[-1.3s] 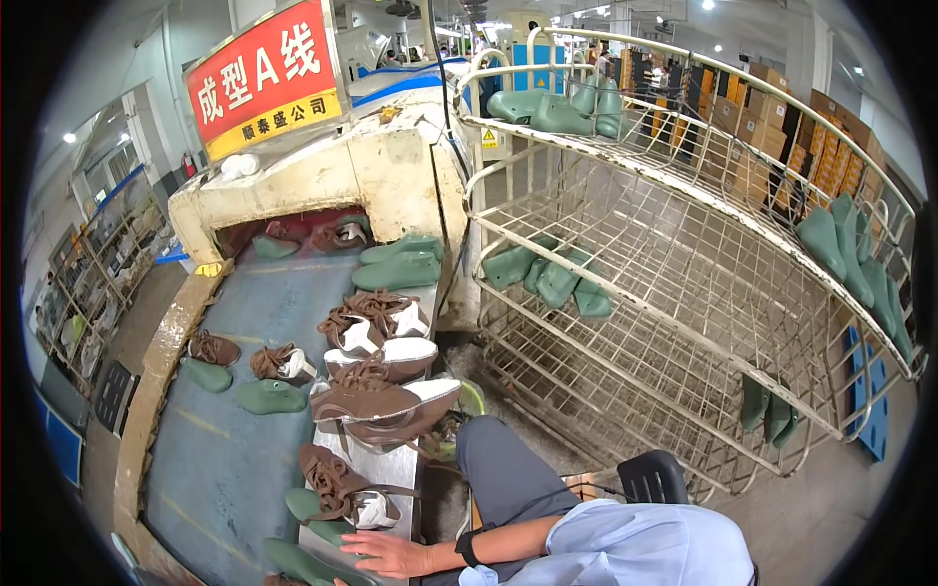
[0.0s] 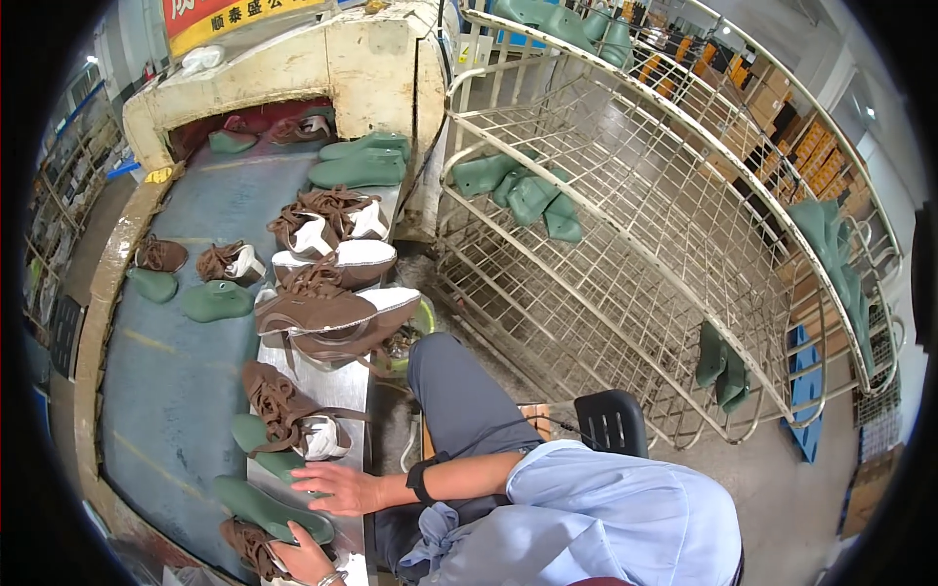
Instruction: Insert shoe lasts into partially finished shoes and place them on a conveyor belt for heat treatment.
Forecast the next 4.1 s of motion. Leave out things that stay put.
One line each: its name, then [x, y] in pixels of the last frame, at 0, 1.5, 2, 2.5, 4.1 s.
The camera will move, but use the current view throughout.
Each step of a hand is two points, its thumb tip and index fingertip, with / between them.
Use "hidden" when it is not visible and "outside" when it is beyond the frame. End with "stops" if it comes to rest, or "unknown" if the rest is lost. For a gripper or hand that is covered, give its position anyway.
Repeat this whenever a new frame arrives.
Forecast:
right hand: [324, 507]/[312, 503] [341, 483]/[327, 486] [334, 482]/[318, 485] [337, 482]/[321, 485] [328, 500]/[318, 500]

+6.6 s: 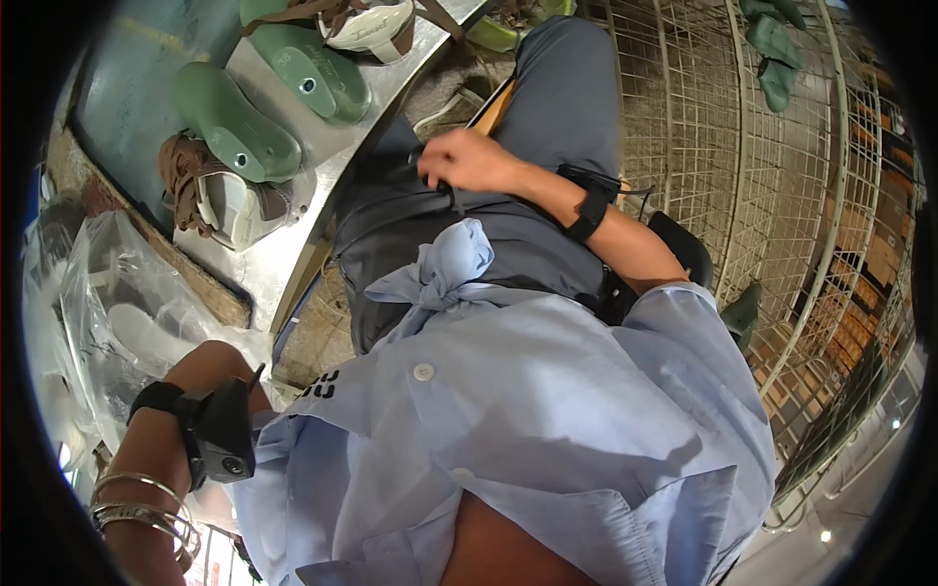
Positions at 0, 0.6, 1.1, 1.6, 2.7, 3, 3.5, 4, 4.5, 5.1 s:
right hand: [417, 168]/[424, 174] [464, 81]/[444, 80] [473, 67]/[462, 60] [409, 234]/[355, 239] unknown

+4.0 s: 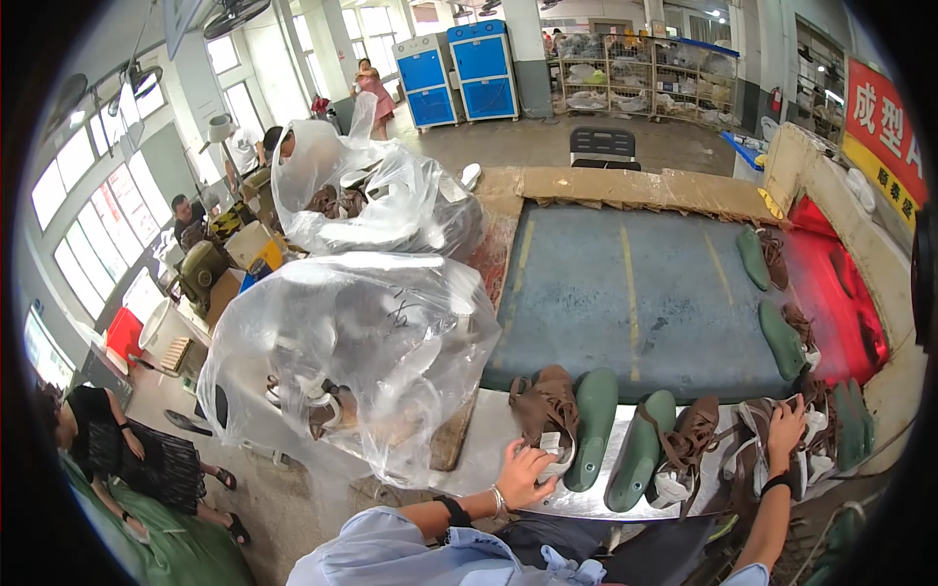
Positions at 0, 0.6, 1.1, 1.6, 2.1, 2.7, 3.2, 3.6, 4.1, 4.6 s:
left hand: [555, 477]/[556, 456] [534, 451]/[536, 427] [524, 432]/[518, 404] [524, 440]/[521, 421] [548, 454]/[541, 431] [546, 454]/[541, 434] [539, 458]/[534, 437] [554, 462]/[550, 442] [558, 469]/[557, 449] [547, 468]/[544, 448]
right hand: [780, 410]/[783, 405] [772, 395]/[772, 392] [767, 396]/[773, 386] [773, 408]/[773, 404] [770, 416]/[785, 400] [768, 427]/[779, 410] [765, 433]/[776, 417] [774, 433]/[782, 418] [785, 438]/[791, 420] [774, 442]/[779, 426]

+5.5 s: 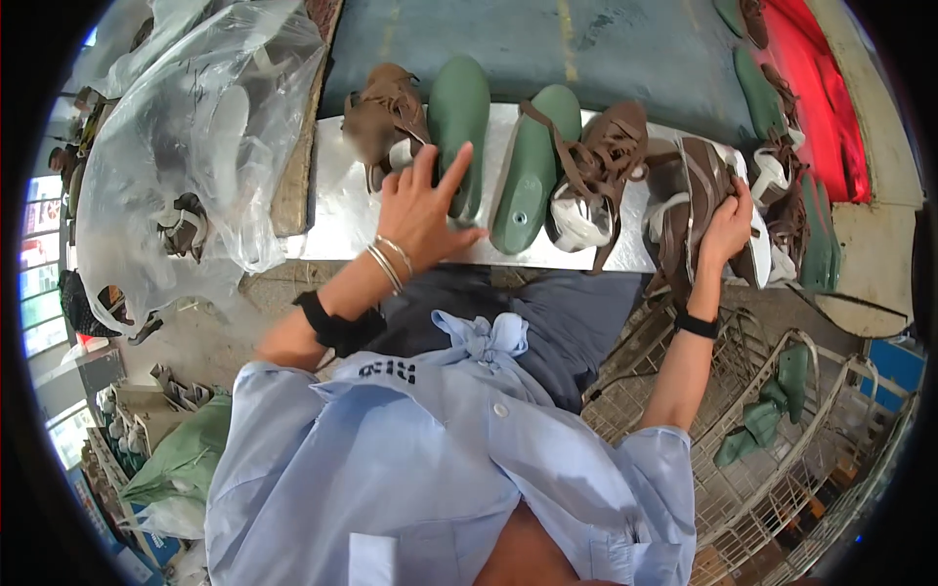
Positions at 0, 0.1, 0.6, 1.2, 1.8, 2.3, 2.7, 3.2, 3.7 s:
brown lace-up shoe upper: [387, 125] [391, 111] [418, 12] [443, 24] stops
green plastic shoe last: [459, 135] [463, 122] [486, 14] [505, 18] stops
brown lace-up shoe upper: [598, 173] [598, 173] [598, 173] [598, 173] [597, 158] [606, 129] outside outside outside
green plastic shoe last: [533, 168] [533, 168] [533, 168] [533, 168] [533, 168] [560, 170] outside outside outside
left hand: [472, 219]/[466, 143] [470, 214]/[476, 146] [478, 68]/[487, 20] [503, 125]/[545, 92] [521, 200]/[574, 227] [539, 212]/[622, 186] outside outside outside
right hand: [735, 198]/[737, 178] [737, 203]/[739, 184] [736, 220]/[736, 200] [747, 215]/[750, 193] [602, 221]/[604, 190] [632, 225]/[625, 218] [619, 236]/[615, 227] [612, 258]/[612, 249] [613, 239]/[612, 230]

